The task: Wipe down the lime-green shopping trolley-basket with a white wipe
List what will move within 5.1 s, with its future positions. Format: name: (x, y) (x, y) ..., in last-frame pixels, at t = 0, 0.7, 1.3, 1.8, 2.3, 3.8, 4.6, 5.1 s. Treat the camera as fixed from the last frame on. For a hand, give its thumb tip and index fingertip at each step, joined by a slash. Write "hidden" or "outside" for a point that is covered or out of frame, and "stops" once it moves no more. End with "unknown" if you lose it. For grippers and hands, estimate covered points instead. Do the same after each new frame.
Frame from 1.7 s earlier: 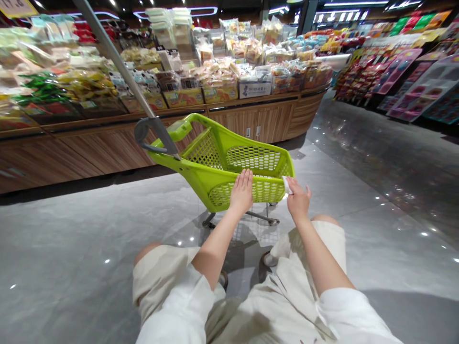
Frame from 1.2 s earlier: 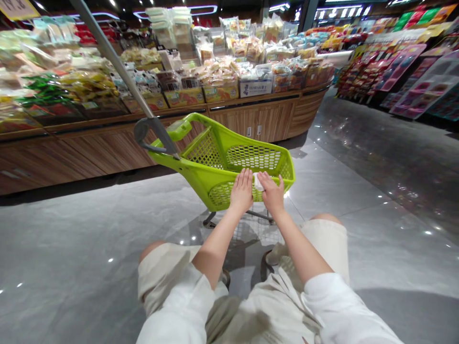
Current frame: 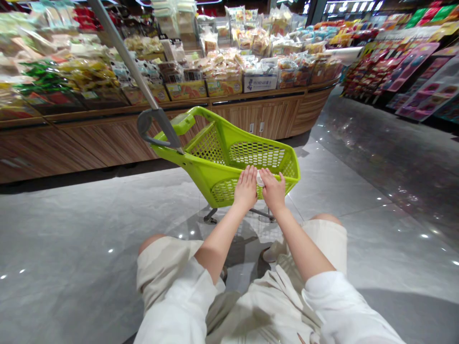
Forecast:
white wipe: (260, 179) (259, 178) (260, 177) (294, 183) (273, 180) (293, 181) (291, 182) (272, 180)
right hand: (265, 185)/(256, 170) (264, 184)/(255, 170) (269, 182)/(260, 171) (298, 192)/(293, 175) (281, 190)/(271, 173) (298, 192)/(291, 176) (296, 192)/(291, 176) (281, 191)/(272, 174)

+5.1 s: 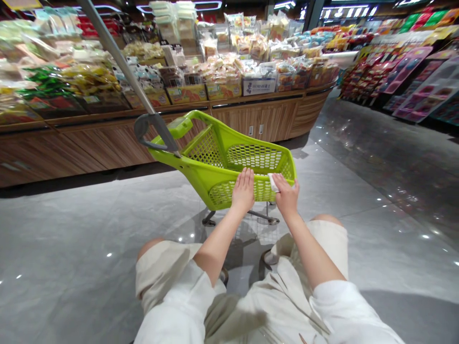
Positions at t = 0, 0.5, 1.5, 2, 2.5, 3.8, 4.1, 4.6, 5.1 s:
white wipe: (273, 182) (257, 181) (291, 184) (272, 183) (252, 183) (257, 182) (273, 184) (253, 183) (277, 182)
right hand: (281, 192)/(273, 176) (263, 187)/(253, 173) (295, 193)/(287, 178) (279, 194)/(270, 177) (258, 188)/(249, 174) (265, 189)/(257, 174) (282, 195)/(272, 178) (258, 188)/(249, 174) (282, 190)/(275, 176)

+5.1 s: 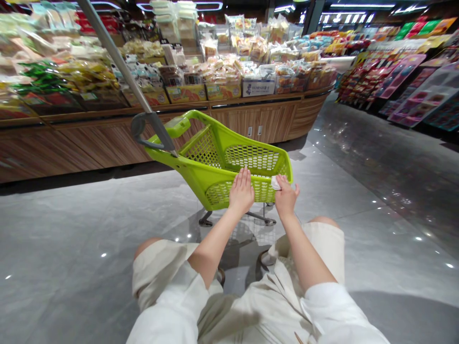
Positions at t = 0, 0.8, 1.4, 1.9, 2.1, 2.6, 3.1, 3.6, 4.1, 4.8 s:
white wipe: (275, 183) (254, 180) (277, 183) (281, 184) (276, 182) (284, 183) (258, 181) (252, 182) (282, 184) (286, 184)
right hand: (280, 190)/(273, 176) (262, 186)/(254, 174) (282, 190)/(275, 177) (287, 194)/(279, 178) (282, 190)/(276, 176) (289, 193)/(282, 178) (266, 190)/(256, 175) (259, 188)/(252, 173) (286, 194)/(281, 178) (291, 193)/(285, 179)

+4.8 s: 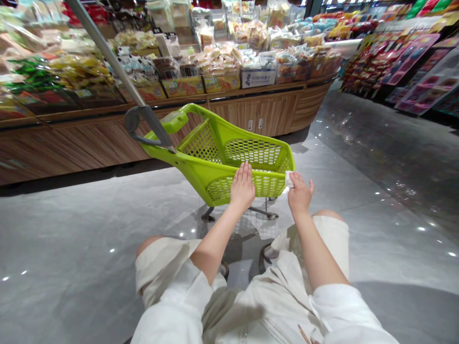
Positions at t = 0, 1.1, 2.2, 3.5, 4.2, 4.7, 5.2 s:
white wipe: (289, 179) (258, 176) (288, 178) (287, 180) (281, 178) (254, 178) (283, 178)
right hand: (294, 188)/(288, 174) (266, 186)/(256, 169) (293, 188)/(288, 172) (293, 191)/(285, 173) (289, 190)/(280, 172) (258, 183)/(249, 168) (287, 186)/(281, 171)

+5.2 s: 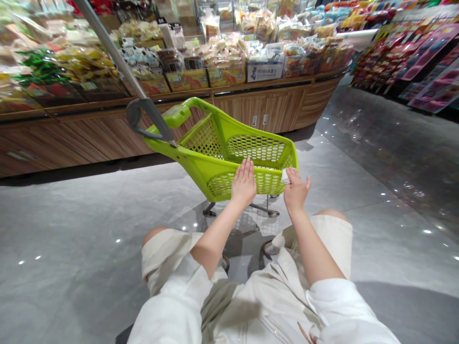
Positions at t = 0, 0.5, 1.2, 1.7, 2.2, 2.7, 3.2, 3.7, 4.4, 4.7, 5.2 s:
white wipe: (285, 176) (281, 175) (281, 175) (256, 174) (271, 175) (292, 178) (256, 173) (270, 175) (276, 175) (256, 173) (267, 174)
right hand: (289, 184)/(284, 168) (289, 187)/(281, 169) (288, 187)/(280, 169) (262, 181)/(252, 165) (277, 182)/(269, 167) (297, 188)/(290, 171) (264, 181)/(253, 166) (276, 182)/(268, 167) (282, 182)/(274, 168) (264, 180)/(253, 166) (274, 181)/(267, 167)

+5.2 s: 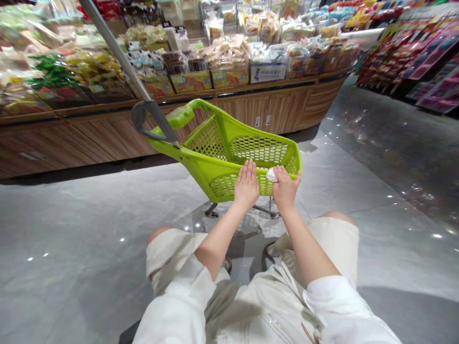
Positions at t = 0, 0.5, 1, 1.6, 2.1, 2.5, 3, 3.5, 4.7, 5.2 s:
lime-green shopping trolley: (231, 154) (230, 154) (231, 155) (231, 154) (230, 154) (230, 154) (229, 155) (214, 155) (194, 153) (194, 155)
white wipe: (271, 175) (292, 179) (259, 174) (258, 175) (292, 180) (261, 176) (290, 186) (233, 198) (240, 173) (217, 191)
left hand: (256, 182)/(255, 163) (255, 182)/(254, 163) (255, 182)/(255, 164) (257, 181)/(255, 163) (257, 181)/(255, 163) (253, 182)/(253, 164) (252, 181)/(248, 164) (210, 171)/(202, 160) (207, 199)/(204, 183) (206, 206)/(203, 187)
right hand: (278, 182)/(271, 168) (299, 189)/(291, 173) (265, 181)/(255, 167) (266, 180)/(256, 166) (297, 189)/(291, 172) (270, 184)/(259, 169) (299, 195)/(288, 180) (245, 207)/(231, 192) (250, 180)/(239, 169) (230, 195)/(214, 188)

